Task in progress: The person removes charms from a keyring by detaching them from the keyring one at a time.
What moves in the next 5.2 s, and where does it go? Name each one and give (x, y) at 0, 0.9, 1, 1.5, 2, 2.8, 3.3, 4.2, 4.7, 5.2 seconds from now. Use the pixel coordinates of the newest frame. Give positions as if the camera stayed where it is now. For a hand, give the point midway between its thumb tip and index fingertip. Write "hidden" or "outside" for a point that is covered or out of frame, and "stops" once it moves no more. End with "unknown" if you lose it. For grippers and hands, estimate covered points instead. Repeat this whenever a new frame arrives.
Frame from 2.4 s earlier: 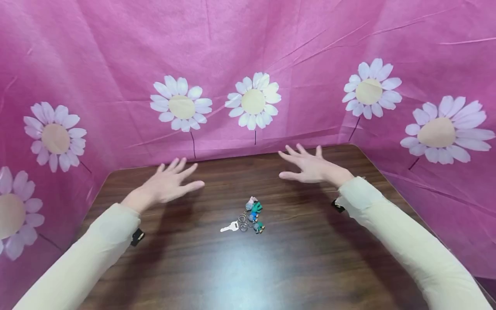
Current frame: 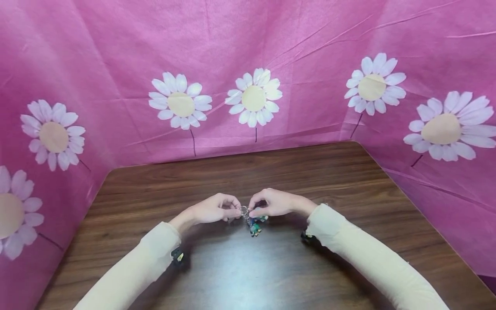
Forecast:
pink and grey figurine charm: hidden (284, 220) (284, 221) (286, 223) (280, 226) (281, 221) (281, 222) (281, 223) (278, 223) (277, 227)
left hand: (244, 216) (248, 212) (249, 212) (253, 214) (254, 215) (254, 218) (254, 219) (256, 217) (256, 218) (252, 217)
right hand: (254, 219) (265, 215) (265, 214) (268, 214) (268, 214) (265, 216) (263, 216) (260, 218) (260, 217) (257, 220)

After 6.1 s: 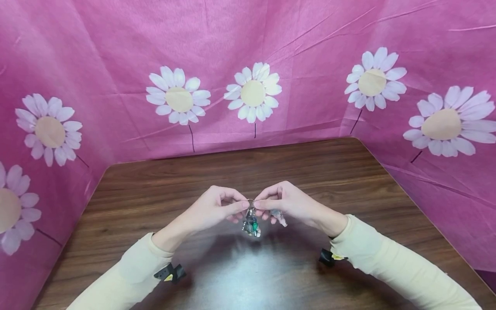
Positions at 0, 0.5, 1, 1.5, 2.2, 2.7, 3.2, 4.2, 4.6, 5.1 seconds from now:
metal keyring with key and green and blue charms: (251, 220) (250, 224) (256, 220) (256, 218) (254, 235) (255, 213) (254, 216) (247, 245) (247, 216) (245, 217)
pink and grey figurine charm: (278, 217) (282, 219) (281, 217) (280, 218) (285, 225) (280, 215) (280, 216) (283, 232) (275, 216) (275, 216)
left hand: (254, 209) (254, 213) (256, 213) (255, 216) (253, 231) (256, 211) (255, 213) (245, 238) (252, 216) (251, 209)
right hand: (258, 210) (260, 215) (261, 212) (260, 209) (261, 224) (260, 206) (259, 207) (255, 234) (254, 208) (254, 207)

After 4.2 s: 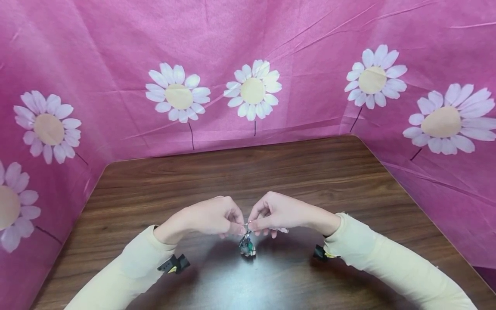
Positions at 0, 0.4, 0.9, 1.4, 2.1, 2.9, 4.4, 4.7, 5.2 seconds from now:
metal keyring with key and green and blue charms: (247, 242) (247, 214) (245, 215) (246, 220) (248, 218) (247, 222) (238, 220) stops
pink and grey figurine charm: (283, 230) (275, 214) (274, 213) (276, 213) (279, 213) (281, 211) (285, 193) (288, 193) (286, 189)
left hand: (245, 236) (252, 214) (251, 206) (253, 210) (255, 208) (256, 214) (244, 211) stops
right hand: (255, 231) (254, 206) (254, 204) (255, 206) (258, 203) (259, 205) (281, 177) (286, 176) (286, 174)

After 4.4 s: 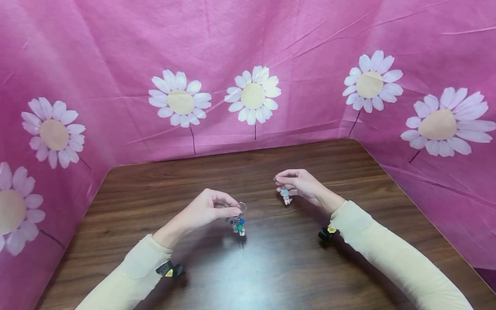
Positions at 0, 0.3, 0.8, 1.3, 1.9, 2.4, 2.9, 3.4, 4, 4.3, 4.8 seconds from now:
metal keyring with key and green and blue charms: (239, 221) (237, 222) (238, 222) (240, 222) (239, 222) (237, 221) (235, 220) (242, 212) (243, 212) (246, 210) (246, 208)
left hand: (244, 213) (243, 214) (243, 213) (245, 213) (245, 213) (243, 213) (240, 212) (244, 204) (249, 199) stops
right hand: (281, 180) (286, 179) (287, 177) (287, 180) (287, 179) (287, 179) (289, 176) (258, 198) (247, 212) (254, 207) (254, 209)

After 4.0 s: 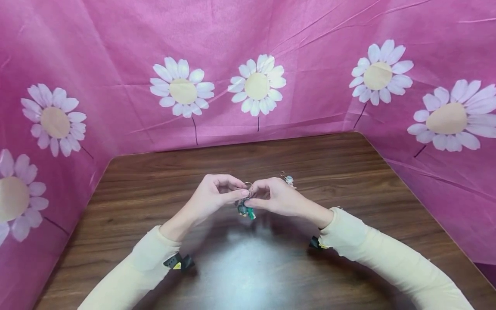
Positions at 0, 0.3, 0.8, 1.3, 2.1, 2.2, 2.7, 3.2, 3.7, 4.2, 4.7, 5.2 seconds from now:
metal keyring with key and green and blue charms: (246, 205) (249, 204) (249, 202) (250, 203) (252, 209) (250, 210) (253, 213) (255, 216) (257, 216) (255, 209) (253, 205) (250, 204)
left hand: (252, 192) (251, 190) (253, 191) (253, 198) (254, 203) (253, 205) (257, 209) (260, 213) (260, 213) (260, 209) (255, 201) (256, 198)
right hand: (251, 205) (257, 201) (257, 202) (258, 194) (258, 196) (259, 198) (260, 206) (261, 203) (261, 204) (261, 202) stops

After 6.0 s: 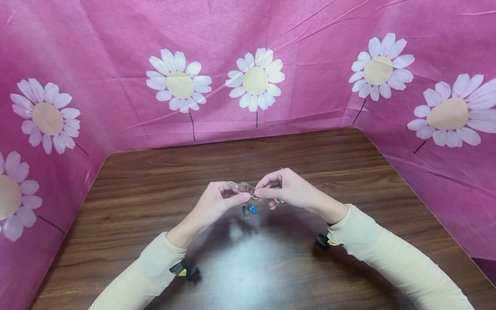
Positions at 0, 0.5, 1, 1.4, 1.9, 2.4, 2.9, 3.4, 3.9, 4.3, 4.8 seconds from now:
metal keyring with key and green and blue charms: (249, 202) (251, 211) (251, 209) (250, 208) (250, 213) (255, 206) (256, 206) (254, 205) (251, 204) (250, 212) (256, 216)
left hand: (253, 198) (258, 209) (257, 205) (257, 204) (257, 205) (260, 206) (259, 204) (260, 203) (258, 200) (259, 207) (260, 211)
right hand: (260, 196) (260, 199) (261, 209) (261, 204) (262, 205) (263, 202) (262, 197) (259, 196) (259, 195) (258, 200) (260, 201)

